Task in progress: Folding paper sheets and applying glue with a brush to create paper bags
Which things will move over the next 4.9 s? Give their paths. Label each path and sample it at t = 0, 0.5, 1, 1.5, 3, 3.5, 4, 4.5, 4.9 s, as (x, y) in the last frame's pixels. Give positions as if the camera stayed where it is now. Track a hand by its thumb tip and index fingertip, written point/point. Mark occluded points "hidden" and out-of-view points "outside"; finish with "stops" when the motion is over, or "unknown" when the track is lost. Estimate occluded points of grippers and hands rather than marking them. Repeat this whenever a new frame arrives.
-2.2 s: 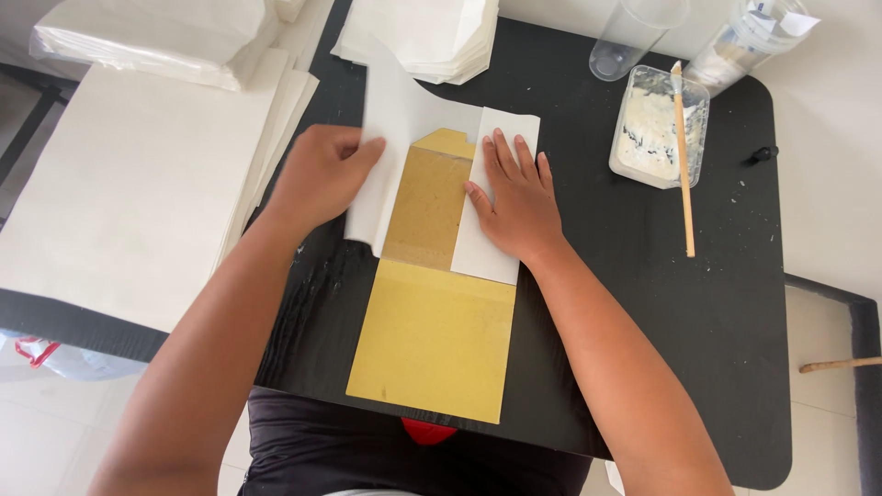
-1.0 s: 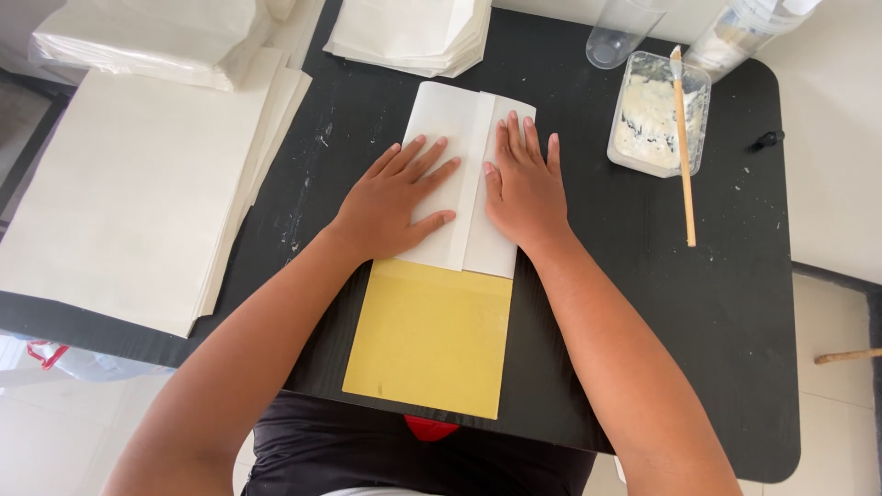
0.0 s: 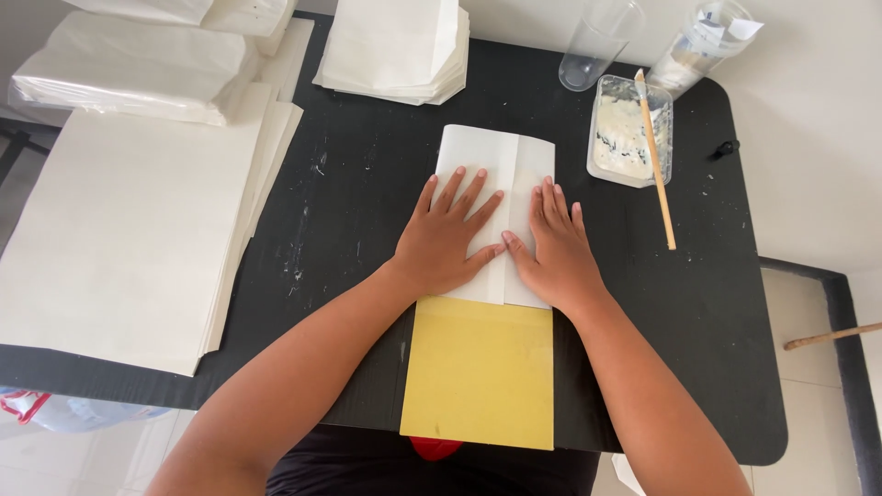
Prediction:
white paper sheet: (491, 215) (493, 217) (493, 217) (497, 217) (495, 213) (495, 206) (476, 199) (460, 205) (474, 214)
left hand: (504, 245)/(503, 196) (499, 223)/(515, 190) (538, 196)/(530, 150) (533, 198)/(532, 144) (462, 277)/(463, 233) (469, 230)/(443, 176) (423, 239)/(434, 151) (434, 256)/(429, 195) (482, 292)/(477, 231)
right hand: (502, 232)/(531, 191) (490, 240)/(533, 193) (484, 289)/(532, 209) (517, 290)/(554, 201) (530, 239)/(520, 217) (491, 252)/(467, 220) (464, 262)/(448, 221) (511, 238)/(517, 200) (513, 238)/(526, 199)

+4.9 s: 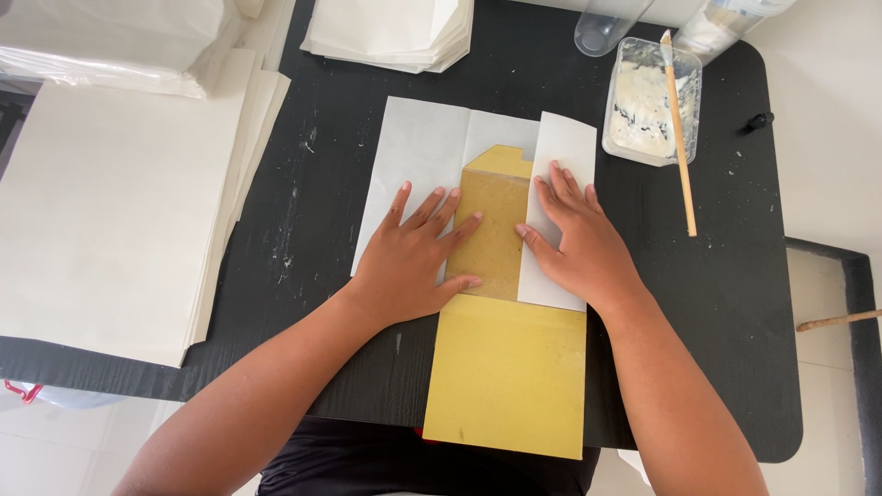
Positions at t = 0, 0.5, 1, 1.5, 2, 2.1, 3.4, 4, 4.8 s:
long wooden glue brush: (679, 134) (679, 134) (682, 136) (678, 161) (675, 193) (687, 185) (805, 176) (804, 186) (819, 152)
clear plastic glue tub: (650, 103) (650, 103) (658, 106) (657, 135) (647, 155) stops
left hand: (484, 284)/(480, 218) (487, 280)/(475, 219) (550, 295)/(554, 250) (539, 283)/(540, 249) stops
right hand: (519, 226)/(535, 182) (654, 166)/(650, 147) (626, 180)/(630, 156) (634, 194)/(633, 179) (671, 188)/(689, 147) (686, 182)/(681, 152) (680, 160)/(687, 156) (678, 172)/(686, 171) (694, 164)/(704, 157)

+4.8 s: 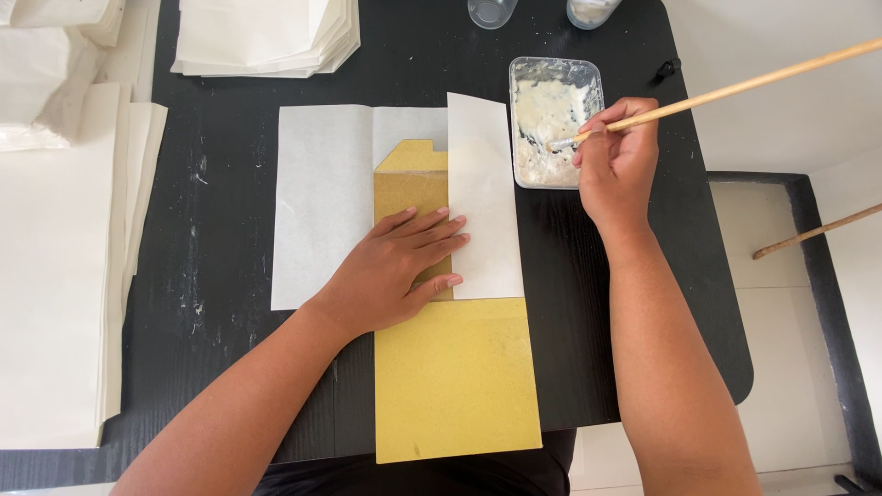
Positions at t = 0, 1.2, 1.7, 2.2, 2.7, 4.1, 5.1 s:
long wooden glue brush: (717, 94) (650, 140) (519, 92) (483, 102) (479, 102) (393, 180) (380, 194)
left hand: (463, 279)/(467, 240) (460, 286)/(447, 217) (459, 285)/(446, 217) (416, 256)/(420, 216) (283, 178)/(296, 154) (288, 180)/(286, 164) (289, 181)/(288, 163)
right hand: (601, 126)/(609, 118) (541, 149)/(554, 143) (433, 95)/(443, 88) (411, 114)/(416, 110) (405, 119)/(413, 113) (317, 252)/(323, 238) (308, 276)/(314, 266)

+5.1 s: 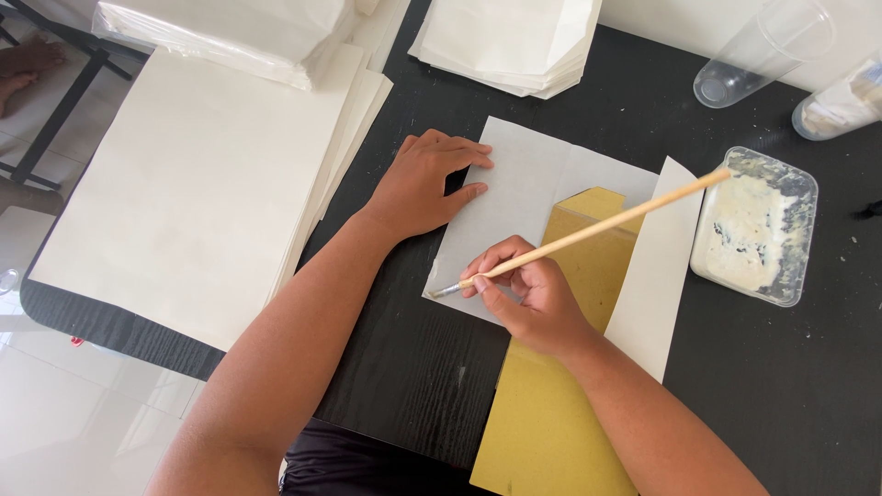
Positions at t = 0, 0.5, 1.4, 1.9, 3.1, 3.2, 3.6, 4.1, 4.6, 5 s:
long wooden glue brush: (582, 234) (592, 229) (590, 216) (617, 216) (599, 236) (568, 233) (621, 229) (623, 216) (600, 208) (661, 205)
left hand: (482, 186)/(486, 169) (482, 185)/(486, 168) (483, 186)/(488, 167) (483, 186)/(486, 168) (482, 186)/(486, 169) (482, 185)/(487, 169) (470, 170)/(484, 169) (468, 169)/(484, 170) (470, 170)/(484, 168) (490, 193)/(495, 171)
right hand: (479, 282)/(487, 274) (488, 263)/(496, 255) (525, 242)/(538, 228) (519, 239)/(535, 228) (479, 279)/(489, 273) (475, 289)/(483, 281) (504, 237)/(513, 230) (505, 252)/(518, 243) (509, 249)/(519, 238) (581, 216)/(593, 207)

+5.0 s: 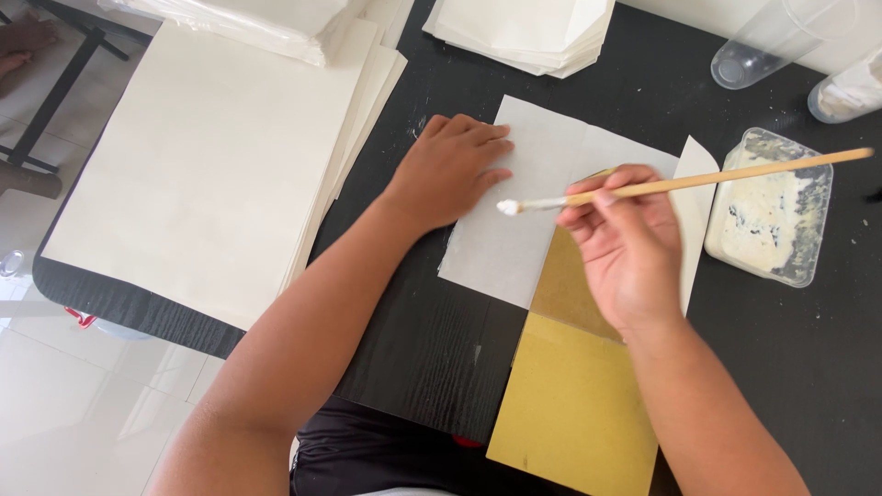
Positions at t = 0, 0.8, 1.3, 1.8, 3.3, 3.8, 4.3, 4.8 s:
long wooden glue brush: (685, 182) (641, 105) (658, 112) (659, 118) (660, 134) (666, 133) (614, 95) (672, 114)
left hand: (506, 174)/(511, 152) (590, 379)/(611, 292) (588, 382)/(598, 279) (587, 383)/(593, 271) stops
right hand: (603, 194)/(615, 185) (524, 166)/(533, 150) (520, 162)/(530, 146) (523, 161)/(533, 145) (531, 147)/(543, 143) (534, 146)/(543, 141) (512, 163)/(524, 153) (536, 145)/(551, 134)

